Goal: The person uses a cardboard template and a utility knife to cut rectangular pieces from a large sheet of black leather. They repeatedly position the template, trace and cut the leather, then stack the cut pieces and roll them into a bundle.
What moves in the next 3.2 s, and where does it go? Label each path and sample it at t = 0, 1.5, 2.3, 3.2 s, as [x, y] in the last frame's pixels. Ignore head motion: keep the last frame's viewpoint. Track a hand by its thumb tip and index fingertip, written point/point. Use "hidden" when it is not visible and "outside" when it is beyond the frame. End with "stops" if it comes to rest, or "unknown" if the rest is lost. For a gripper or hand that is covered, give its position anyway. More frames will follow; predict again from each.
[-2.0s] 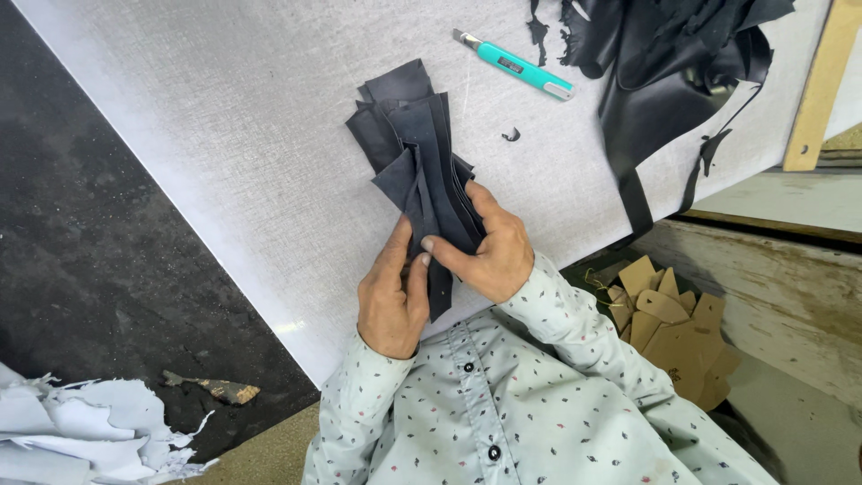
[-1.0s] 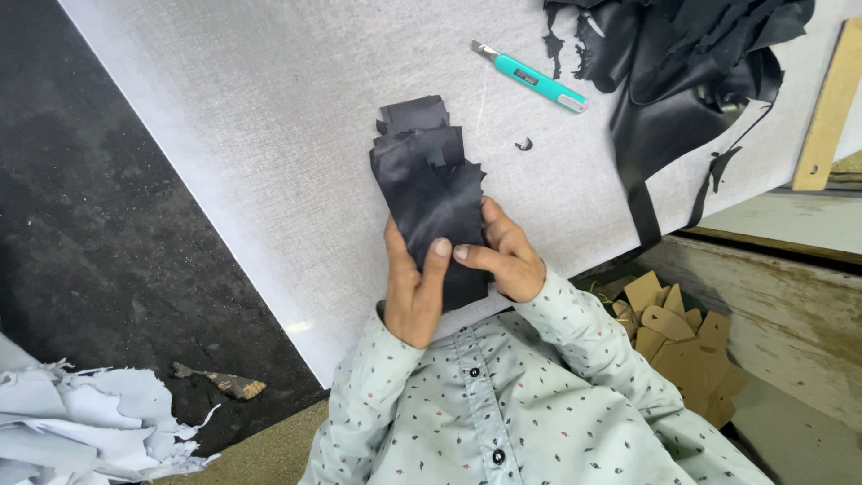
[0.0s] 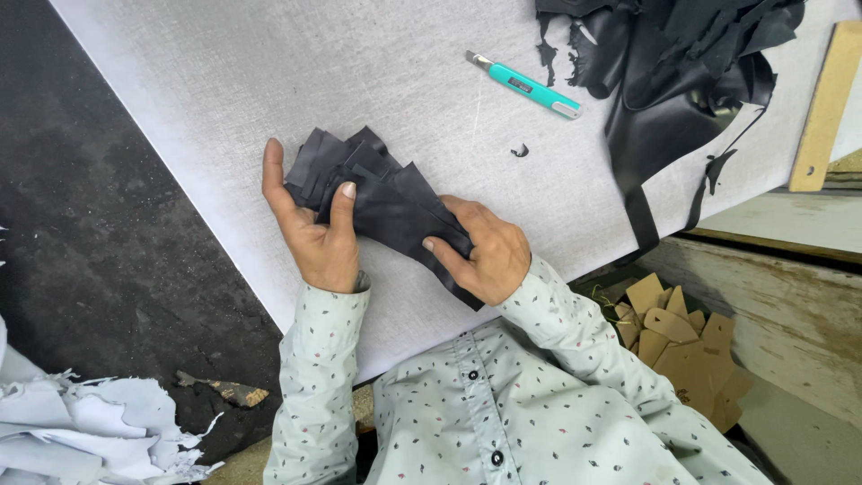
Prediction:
small stack of black leather rectangles: [384, 209] [365, 205] [365, 208] outside
left hand: [351, 186]/[282, 144] [340, 178]/[323, 157] [299, 194]/[264, 172] [299, 179]/[266, 162]
right hand: [432, 244]/[443, 199] [392, 201]/[394, 182] [400, 248]/[421, 207] outside

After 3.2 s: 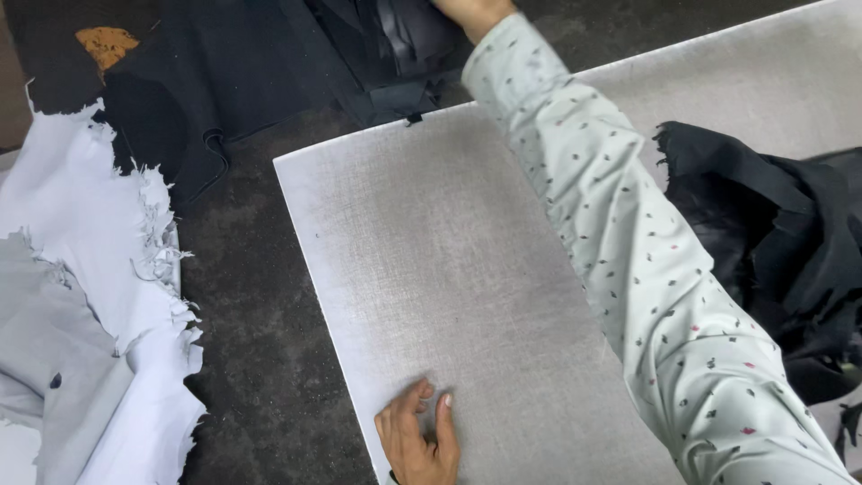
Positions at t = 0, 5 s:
small stack of black leather rectangles: [411, 27] [394, 75]
left hand: [444, 398]/[423, 382] [427, 396]/[409, 379]

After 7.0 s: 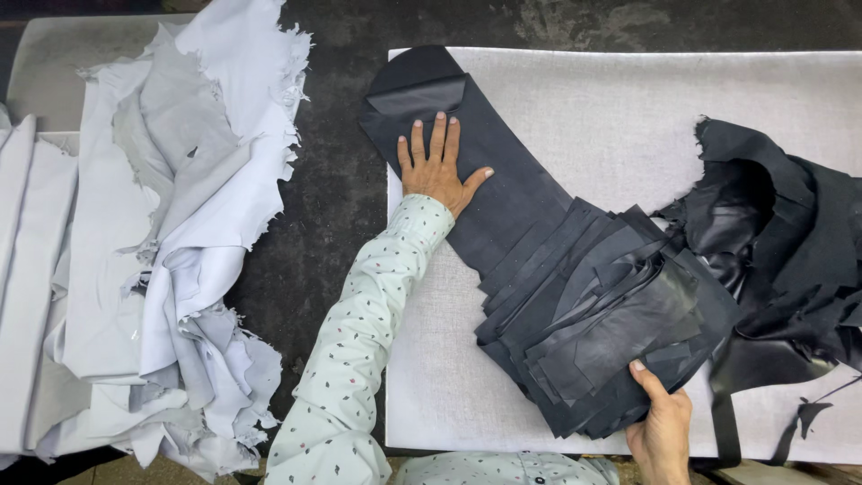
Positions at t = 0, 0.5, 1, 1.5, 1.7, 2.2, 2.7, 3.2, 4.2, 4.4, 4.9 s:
large stack of cut black leather panels: [559, 283] [559, 284] [563, 276] [559, 271] [558, 270] [556, 283] [550, 280] [555, 289] [547, 299] [545, 298] [550, 310]
left hand: [492, 171]/[454, 120] [529, 214]/[487, 162] [621, 348]/[589, 282] [617, 427]/[585, 329] [600, 403]/[578, 320] [600, 404]/[589, 331] [475, 276]/[447, 265] [491, 293]/[469, 272] [459, 279]/[494, 272] [462, 275]/[498, 270] [468, 275]/[472, 262]
right hand: [639, 365]/[639, 353] [635, 361]/[641, 357] [656, 364]/[648, 360] [659, 375]/[656, 369] [648, 401]/[636, 361] [646, 362]/[628, 358] [632, 364]/[613, 360] [625, 367]/[626, 349] [657, 371]/[641, 356] [658, 369]/[639, 359] [658, 383]/[639, 370]

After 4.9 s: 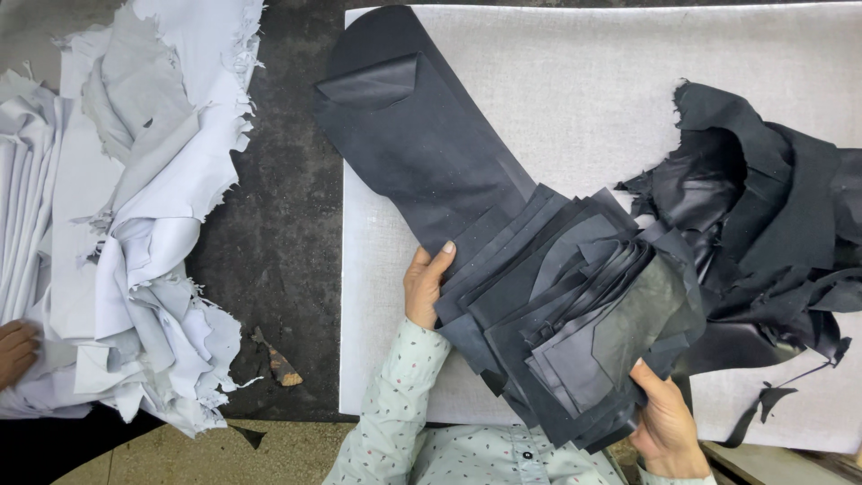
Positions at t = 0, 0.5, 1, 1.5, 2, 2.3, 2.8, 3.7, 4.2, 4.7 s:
large stack of cut black leather panels: [532, 283] [524, 279] [528, 279] [536, 270] [549, 275] [550, 279] [559, 267] [566, 268] [603, 283] [622, 291]
left hand: [448, 245]/[454, 231] [465, 206]/[428, 163] [445, 98]/[423, 50] [431, 58]/[403, 2] [513, 190]/[485, 116] [518, 190]/[493, 119] [553, 227]/[541, 152] [582, 259]/[560, 179] [637, 363]/[623, 272] [644, 364]/[656, 287]
right hand: [636, 357]/[619, 343] [596, 373]/[599, 349] [596, 374]/[597, 354] [597, 375]/[604, 355] [643, 373]/[610, 365] [659, 377]/[639, 381] [653, 369]/[653, 375] [669, 362]/[679, 359] [663, 354]/[695, 358] [685, 362]/[700, 355]

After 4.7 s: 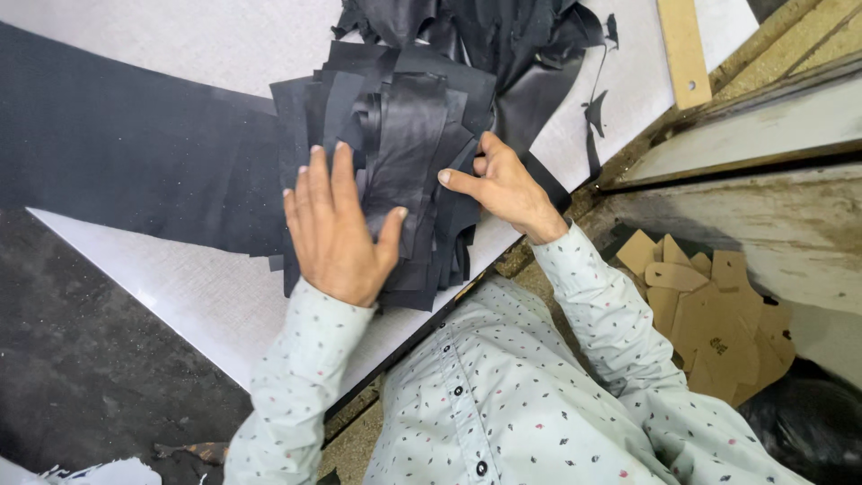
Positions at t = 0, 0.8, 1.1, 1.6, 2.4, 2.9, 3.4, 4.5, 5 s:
large stack of cut black leather panels: [337, 168] [345, 165] [351, 165] [353, 156] [328, 175] [325, 177] [321, 183] [337, 158] [334, 162]
crumpled ragged black leather sheet: [492, 40] [492, 40] [492, 40] [492, 40] [492, 40] [492, 40] [492, 40] outside outside
left hand: [409, 214]/[340, 144] [456, 232]/[391, 162] [449, 234]/[393, 165] [444, 226]/[400, 162] [458, 219]/[401, 164] [482, 223]/[397, 167] [219, 161]/[131, 139] [365, 203]/[288, 169] [444, 224]/[382, 174]
right hand: [444, 175]/[457, 154] [471, 187]/[454, 174] [492, 178]/[489, 166] [490, 175]/[490, 160] [477, 180]/[490, 173] [479, 174]/[480, 161] [463, 170]/[472, 156] [488, 142]/[490, 116] [508, 93]/[514, 73]

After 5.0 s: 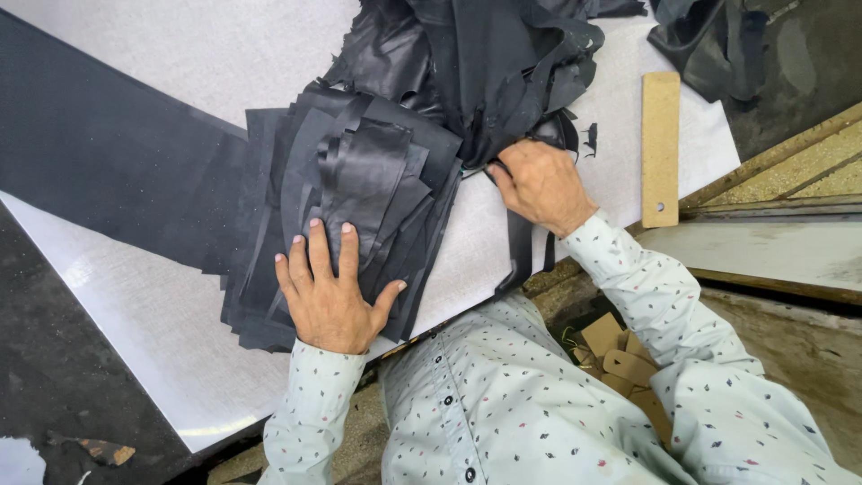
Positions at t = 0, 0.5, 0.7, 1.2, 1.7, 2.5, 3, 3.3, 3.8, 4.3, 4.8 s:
large stack of cut black leather panels: [303, 202] [302, 209] [303, 213] [305, 211] [304, 216] [266, 203] [244, 208] [241, 217] [231, 210] [243, 212] [239, 215]
teal utility knife: [465, 218] [465, 218] [478, 198] [477, 184] stops
left hand: [401, 284]/[347, 224] [439, 286]/[365, 236] [422, 282]/[365, 233] [428, 283]/[366, 234] [431, 282]/[362, 237] [330, 278]/[287, 232] [299, 265]/[199, 195] [226, 287]/[197, 234] [315, 257]/[206, 224] [314, 262]/[224, 225] [315, 277]/[241, 235]
right hand: [489, 173]/[498, 157] [469, 232]/[475, 200] [491, 209]/[500, 187] [439, 247]/[462, 230] [425, 241]/[436, 234] [348, 252]/[309, 238] [291, 227]/[238, 217] [305, 231]/[238, 215] [291, 238]/[229, 211] [328, 71]/[271, 37] [305, 221]/[241, 212]

